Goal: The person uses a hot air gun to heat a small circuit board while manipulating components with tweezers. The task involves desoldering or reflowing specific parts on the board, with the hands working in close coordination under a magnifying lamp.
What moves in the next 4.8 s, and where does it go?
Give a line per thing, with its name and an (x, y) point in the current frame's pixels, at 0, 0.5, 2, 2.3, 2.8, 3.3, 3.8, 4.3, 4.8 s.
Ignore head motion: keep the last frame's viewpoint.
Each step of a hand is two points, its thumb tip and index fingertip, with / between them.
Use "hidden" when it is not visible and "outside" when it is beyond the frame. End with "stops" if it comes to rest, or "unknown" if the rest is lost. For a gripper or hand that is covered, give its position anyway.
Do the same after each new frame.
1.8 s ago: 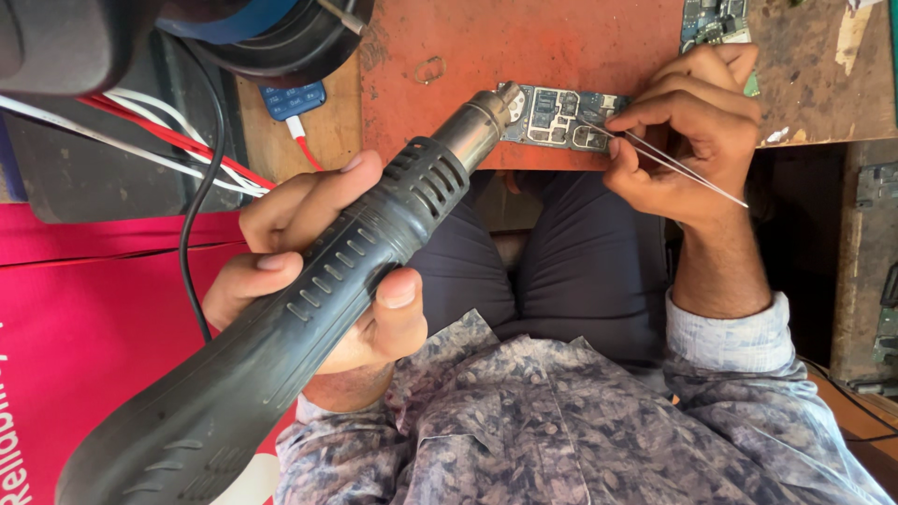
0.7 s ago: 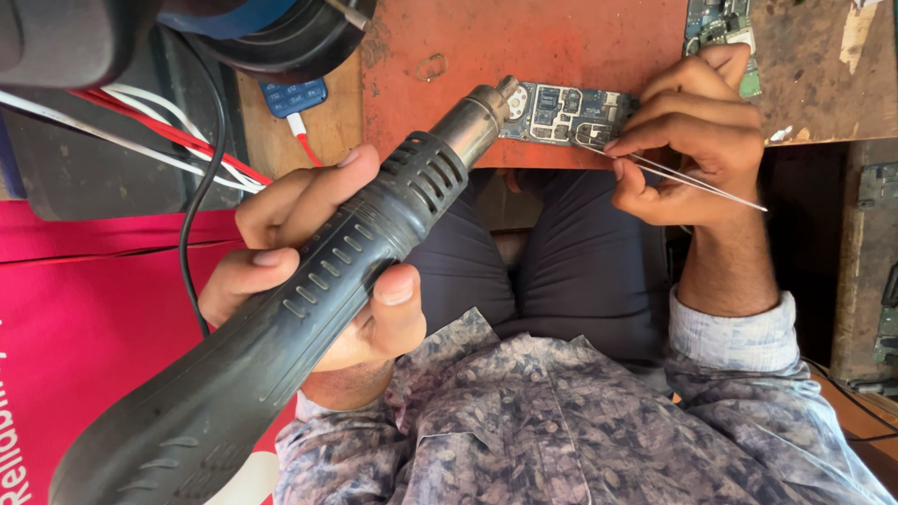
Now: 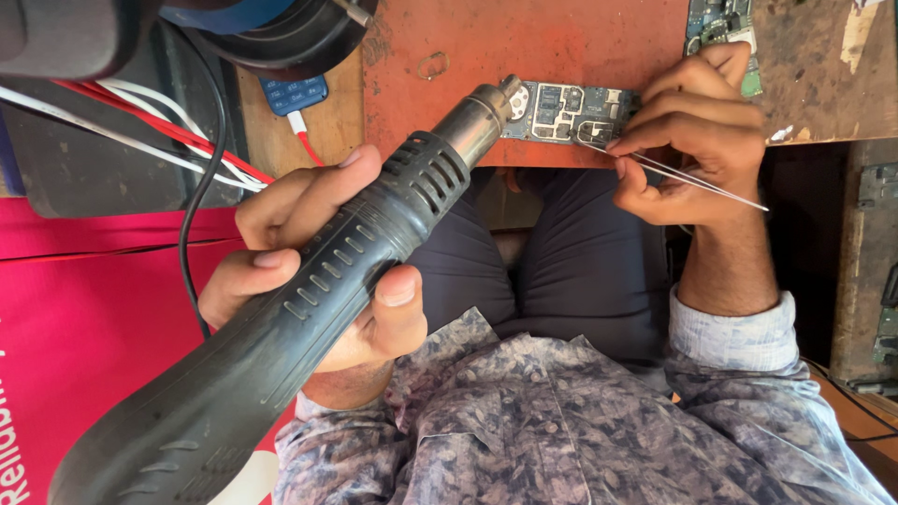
black hot air gun: (299, 309) (298, 308) (296, 311) (300, 309) (299, 307) (314, 305) (312, 301) stops
metal tweezers: (675, 174) (687, 166) (732, 110) (784, 108) (772, 113) (757, 120) (790, 103) (763, 145) (747, 160)
tiny black chip: hidden hidden (639, 46) (683, 34) (679, 44) (682, 47) (685, 36) stops
left hand: (413, 253)/(284, 236) (413, 253)/(287, 232) (415, 253)/(285, 238) (414, 249)/(298, 234) (405, 254)/(278, 235) (397, 274)/(270, 252) (395, 268)/(260, 250) (394, 273)/(262, 250) (389, 274)/(261, 252)
right hand: (616, 157)/(621, 145) (625, 151)/(633, 137) (692, 90)/(697, 75) (727, 79)/(735, 60) (709, 91)/(718, 69) (716, 103)/(699, 54) (755, 83)/(724, 38) (709, 133)/(720, 106) (695, 145)/(710, 124)

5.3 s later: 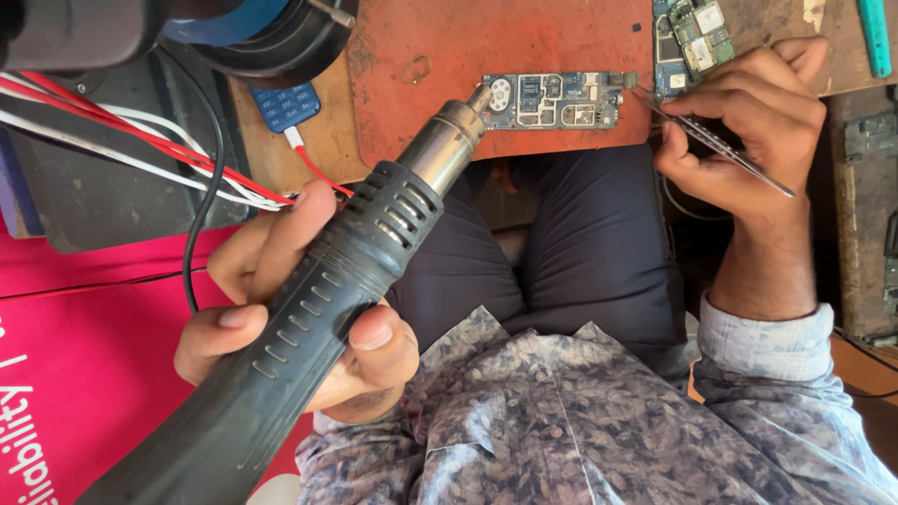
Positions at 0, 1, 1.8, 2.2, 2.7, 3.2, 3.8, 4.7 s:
metal tweezers: (716, 144) (701, 145) (723, 139) (702, 101) (667, 93) (665, 83) (666, 123) (645, 142)
larger square black chip: (630, 80) (636, 74) (643, 71) (571, 90) (545, 93) (547, 90) stops
left hand: (366, 300)/(226, 310) (361, 303)/(227, 315) (366, 305)/(225, 316) (367, 308)/(225, 311) (371, 307)/(224, 300) (381, 305)/(233, 302) stops
right hand: (668, 130)/(680, 114) (657, 130)/(679, 108) (678, 108)/(686, 100) (637, 83)/(634, 79) (612, 85)/(603, 84) (608, 78)/(601, 72) (606, 104)/(611, 91) (595, 120)/(599, 110)

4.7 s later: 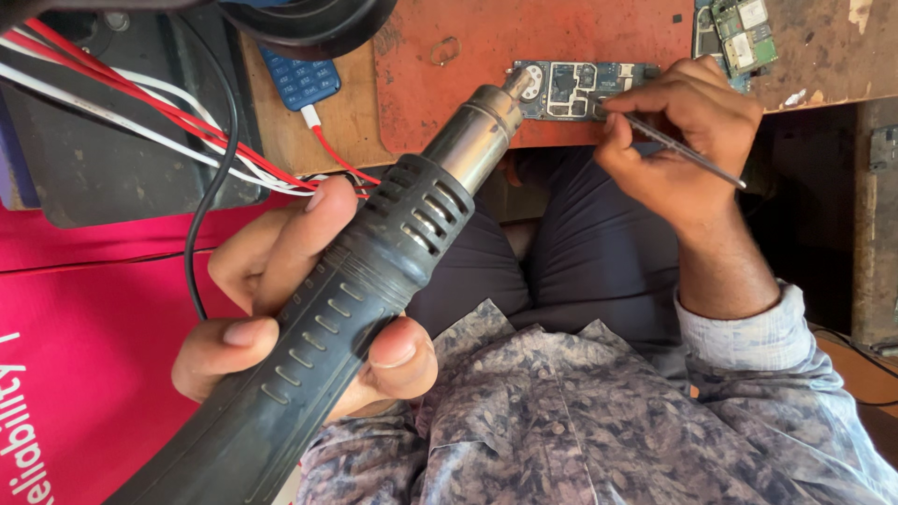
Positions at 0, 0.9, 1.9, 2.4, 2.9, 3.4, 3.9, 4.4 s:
metal tweezers: (665, 142) (640, 141) (644, 129) (632, 139) (632, 138) (645, 127) stops
left hand: (400, 300)/(236, 297) (406, 298)/(256, 295) (403, 308)/(241, 302) (404, 305)/(253, 299) (407, 301)/(259, 285) (410, 305)/(253, 290) stops
right hand: (614, 117)/(620, 106) (594, 116)/(601, 108) (607, 105)/(609, 96) (591, 117)/(596, 107) (596, 112)/(599, 106) (611, 100)/(615, 93) (611, 103)/(616, 95) (607, 98)/(614, 87)

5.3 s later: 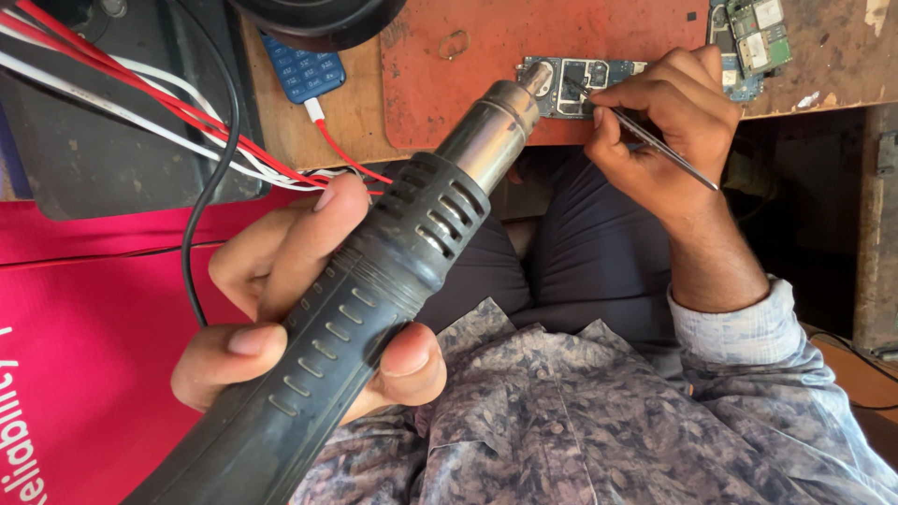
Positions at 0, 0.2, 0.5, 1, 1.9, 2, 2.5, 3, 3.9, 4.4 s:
black hot air gun: (317, 337) (316, 337) (316, 338) (317, 338) (318, 337) (319, 336) (376, 322) (398, 116) (491, 34) (495, 39)
metal tweezers: (643, 135) (643, 134) (653, 129) (656, 130) (663, 140) (660, 139) (680, 141) (658, 142) (645, 131) (642, 133)
left hand: (419, 304)/(262, 285) (421, 305)/(259, 292) (421, 309)/(268, 306) (417, 306)/(262, 296) (416, 308)/(262, 290) (421, 304)/(266, 293) (551, 212)/(451, 181) (569, 114)/(535, 64) (560, 71)/(503, 10) (559, 77)/(499, 22)
right hand: (606, 111)/(606, 105) (600, 110)/(609, 104) (609, 103)/(615, 93) (614, 103)/(617, 97) (617, 107)/(624, 100) (613, 104)/(621, 96) (622, 111)/(638, 87) (591, 117)/(603, 94) (582, 112)/(599, 101) (577, 113)/(594, 101)

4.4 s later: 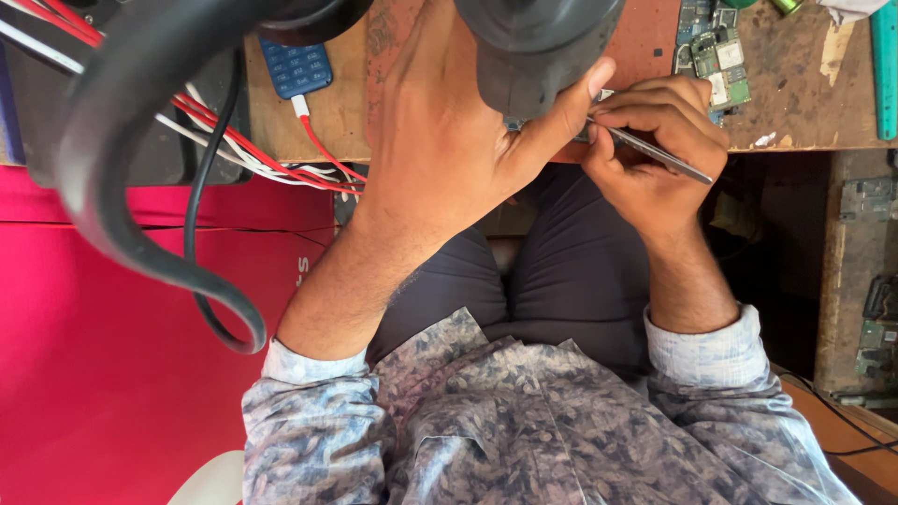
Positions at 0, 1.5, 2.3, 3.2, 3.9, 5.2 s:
black hot air gun: (536, 39) (567, 34) (586, 36) (599, 40) (590, 39) (591, 34)
left hand: (591, 82)/(543, 24) (604, 78)/(525, 15) (613, 78)/(549, 22) (606, 88)/(546, 13) (605, 79)/(544, 14) (615, 73)/(552, 14)

